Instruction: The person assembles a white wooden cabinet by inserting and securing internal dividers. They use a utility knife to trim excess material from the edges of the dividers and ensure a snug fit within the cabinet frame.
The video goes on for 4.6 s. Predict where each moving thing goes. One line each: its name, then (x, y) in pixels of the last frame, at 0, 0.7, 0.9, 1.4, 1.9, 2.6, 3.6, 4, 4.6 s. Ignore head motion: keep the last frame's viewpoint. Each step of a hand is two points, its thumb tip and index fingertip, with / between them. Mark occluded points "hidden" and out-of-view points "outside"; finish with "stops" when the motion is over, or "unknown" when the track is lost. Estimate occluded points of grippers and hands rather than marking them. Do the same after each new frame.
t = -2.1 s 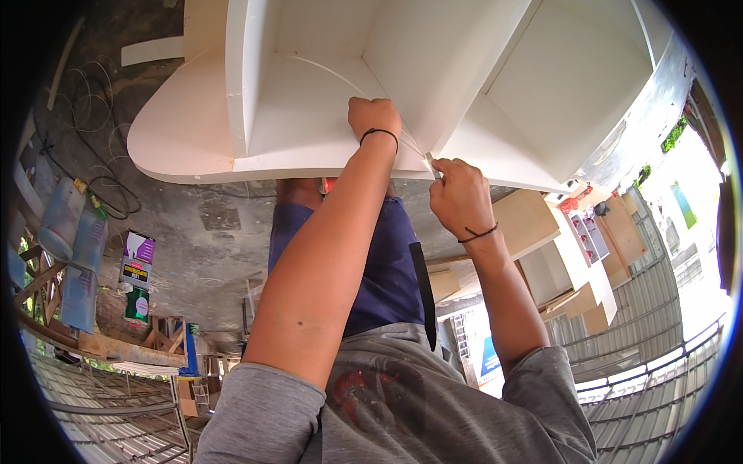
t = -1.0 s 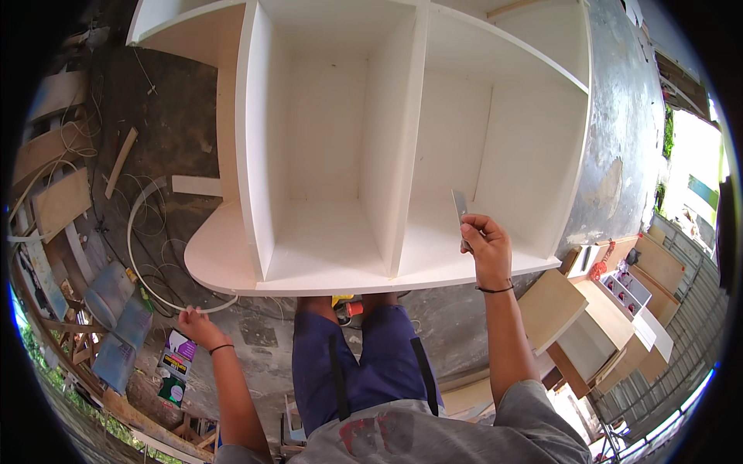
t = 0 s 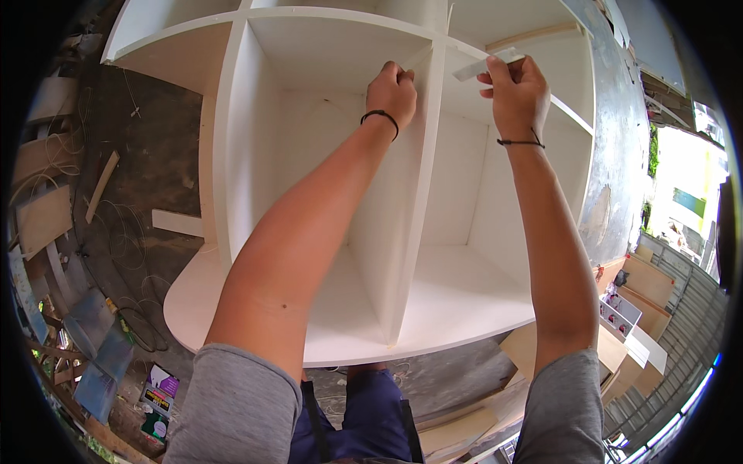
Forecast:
metal utility knife blade: (482, 66) (448, 49) (445, 53) (437, 54) (446, 55) (443, 54) (446, 54) (450, 74) (396, 266)
thin white edge-banding sliver: (419, 63) (416, 57) (418, 56) (411, 56) (415, 59) (418, 63) (254, 165) (247, 265) (249, 248)
left hand: (407, 74)/(405, 82) (406, 64)/(399, 74) (407, 64)/(400, 75) (402, 64)/(397, 73) (404, 68)/(399, 77) (407, 70)/(402, 80) (243, 195)/(248, 191) (251, 257)/(239, 252) (256, 246)/(243, 257)
right hand: (493, 58)/(496, 73) (454, 43)/(461, 56) (451, 45)/(458, 57) (449, 47)/(455, 58) (455, 48)/(459, 57) (447, 46)/(452, 57) (452, 48)/(459, 59) (459, 73)/(461, 78) (412, 276)/(420, 264)

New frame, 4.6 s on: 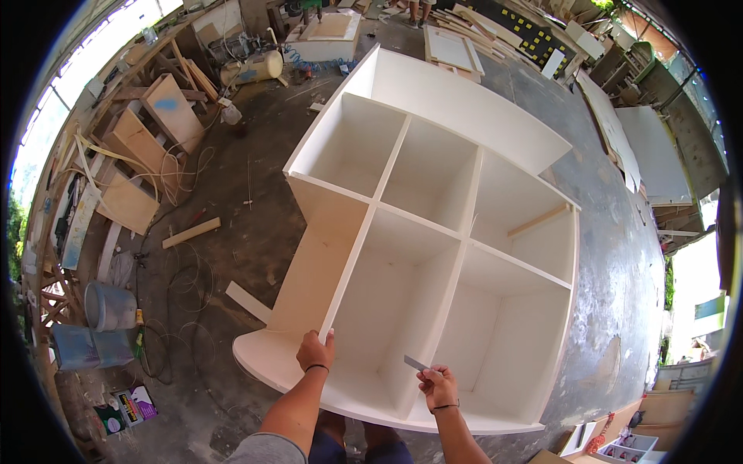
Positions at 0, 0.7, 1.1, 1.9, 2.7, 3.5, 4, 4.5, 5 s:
metal utility knife blade: (418, 365) (447, 370) (471, 241) (445, 289) (460, 251) (464, 240) (416, 372) (459, 243) (432, 326)
thin white edge-banding sliver: (330, 332) (298, 327) stops
left hand: (333, 333)/(318, 338) (311, 323)/(312, 343) stops
right hand: (427, 372)/(433, 368) (446, 380)/(447, 376) (483, 247)/(472, 241) (458, 291)/(448, 291) (467, 255)/(457, 254) (474, 240)/(464, 241) (434, 370)/(426, 367) (472, 238)/(461, 240) (450, 325)/(439, 323)

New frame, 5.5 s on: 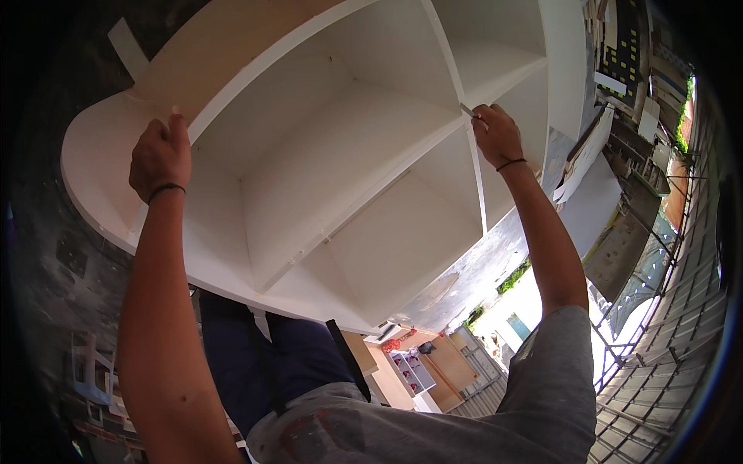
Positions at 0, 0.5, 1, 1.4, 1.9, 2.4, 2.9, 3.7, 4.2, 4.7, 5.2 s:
metal utility knife blade: (469, 111) (458, 111) (446, 116) (458, 108) (460, 111) (360, 185) (348, 195) (460, 108) (442, 119) (423, 129) (403, 152)
right hand: (477, 120)/(472, 111) (470, 122)/(456, 110) (456, 133)/(442, 119) (470, 118)/(456, 109) (474, 118)/(461, 110) (386, 183)/(370, 174) (370, 205)/(354, 195) (465, 122)/(451, 111) (448, 133)/(435, 125) (438, 140)/(421, 132) (432, 147)/(414, 141)

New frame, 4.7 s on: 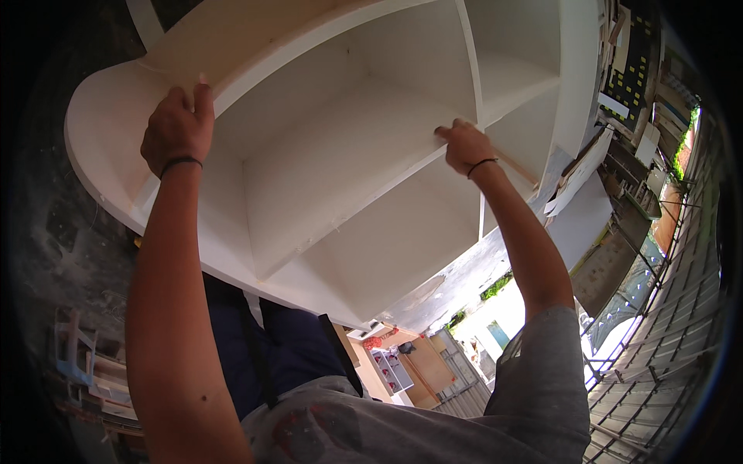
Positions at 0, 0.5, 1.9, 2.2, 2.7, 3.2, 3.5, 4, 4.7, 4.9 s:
metal utility knife blade: (440, 133) (417, 153) (460, 159) (478, 121) (426, 149) (470, 127) (483, 114) (473, 118) (472, 121) (480, 118)
right hand: (453, 146)/(437, 137) (447, 152)/(429, 144) (477, 165)/(464, 154) (486, 134)/(477, 122) (439, 160)/(427, 150) (486, 141)/(472, 130) (493, 128)/(481, 119) (479, 131)/(467, 121) (480, 129)/(469, 122) (488, 132)/(476, 124)

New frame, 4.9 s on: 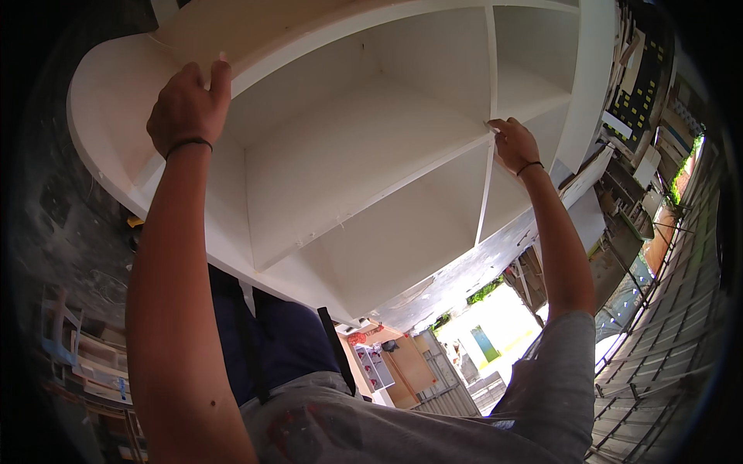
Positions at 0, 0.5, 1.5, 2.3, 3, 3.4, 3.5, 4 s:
metal utility knife blade: (491, 125) (470, 140) (372, 189) (459, 136) (491, 128) (484, 127) (482, 125) (275, 242)
thin white edge-banding sliver: (200, 51) (199, 50) (199, 53) (201, 51) (199, 53) (198, 52) (196, 53) (221, 44)
left hand: (224, 59)/(200, 91) (222, 57)/(198, 90) (223, 61)/(201, 93) (222, 61)/(197, 95) (221, 59)/(197, 91) (220, 60)/(197, 92) (220, 60)/(197, 92) (230, 54)/(209, 75)
right hand: (497, 141)/(486, 131) (487, 139)/(473, 131) (398, 194)/(383, 189) (467, 151)/(457, 138) (499, 140)/(492, 129) (493, 136)/(485, 127) (490, 136)/(482, 126) (298, 246)/(290, 236)

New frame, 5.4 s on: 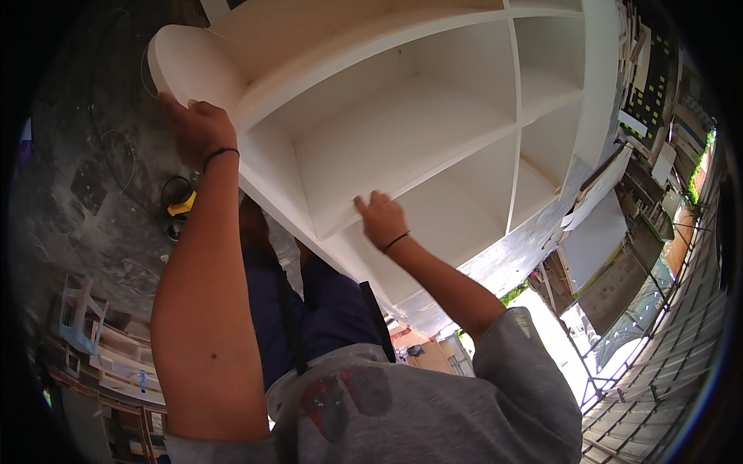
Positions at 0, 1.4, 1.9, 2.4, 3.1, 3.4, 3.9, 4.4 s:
metal utility knife blade: (358, 202) (434, 146) (357, 205) (326, 231) (473, 152) (332, 225) (324, 230) (324, 231)
thin white edge-banding sliver: (143, 72) (147, 84) (146, 96) (142, 105) (155, 92) (146, 94) (140, 103) (136, 114)
left hand: (194, 102)/(164, 94) (195, 99)/(167, 93) (201, 94)/(170, 89) (204, 91)/(179, 87) (212, 88)/(165, 84) (210, 90)/(162, 86) (217, 88)/(168, 84) (219, 87)/(172, 83)
right hand: (375, 210)/(364, 199) (441, 163)/(433, 153) (375, 213)/(365, 200) (343, 239)/(334, 224) (470, 165)/(468, 147) (350, 237)/(343, 220) (342, 242)/(335, 223) (339, 242)/(332, 224)

